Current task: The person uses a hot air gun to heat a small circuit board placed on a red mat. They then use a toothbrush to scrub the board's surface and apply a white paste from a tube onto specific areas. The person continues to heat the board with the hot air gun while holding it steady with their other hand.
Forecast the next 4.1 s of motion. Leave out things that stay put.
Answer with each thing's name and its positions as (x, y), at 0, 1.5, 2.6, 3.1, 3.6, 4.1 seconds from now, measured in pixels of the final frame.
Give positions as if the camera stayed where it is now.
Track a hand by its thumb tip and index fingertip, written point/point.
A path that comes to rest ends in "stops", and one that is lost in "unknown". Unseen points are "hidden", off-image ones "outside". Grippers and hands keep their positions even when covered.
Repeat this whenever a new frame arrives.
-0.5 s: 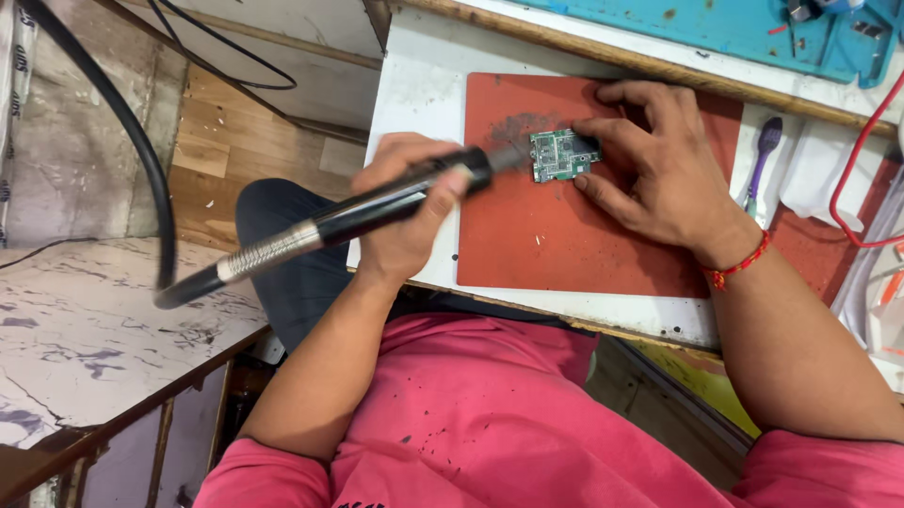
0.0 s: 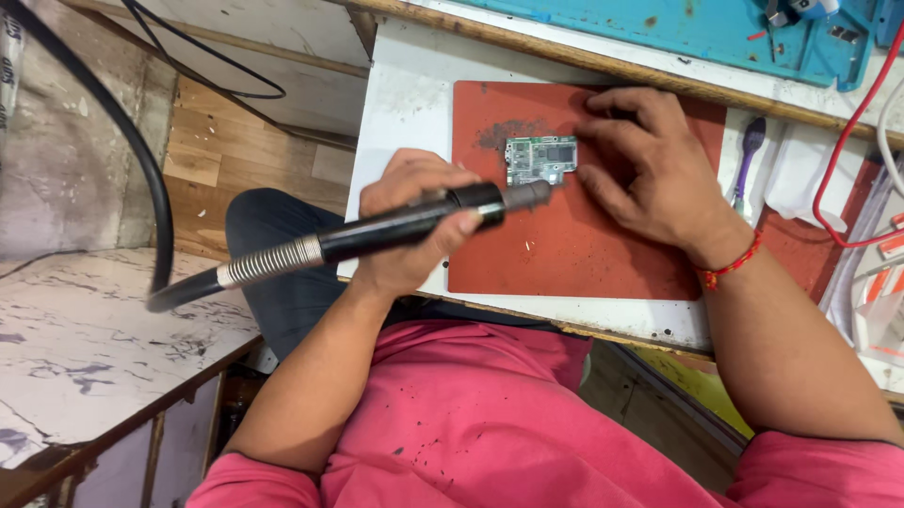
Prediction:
black hot air gun: (395, 230) (395, 216) (384, 204) (393, 227) (376, 215) (367, 197)
small green circuit board: (541, 159) (536, 167) (531, 161) (537, 152) (537, 148) (549, 142)
left hand: (473, 202)/(463, 181) (479, 202)/(467, 168) (466, 189)/(455, 160) (471, 201)/(461, 175) (461, 196)/(446, 163) (438, 179)/(431, 156)
right hand: (585, 171)/(583, 128) (573, 176)/(570, 133) (567, 170)/(562, 129) (574, 164)/(572, 122) (574, 164)/(572, 121) (588, 153)/(584, 109)

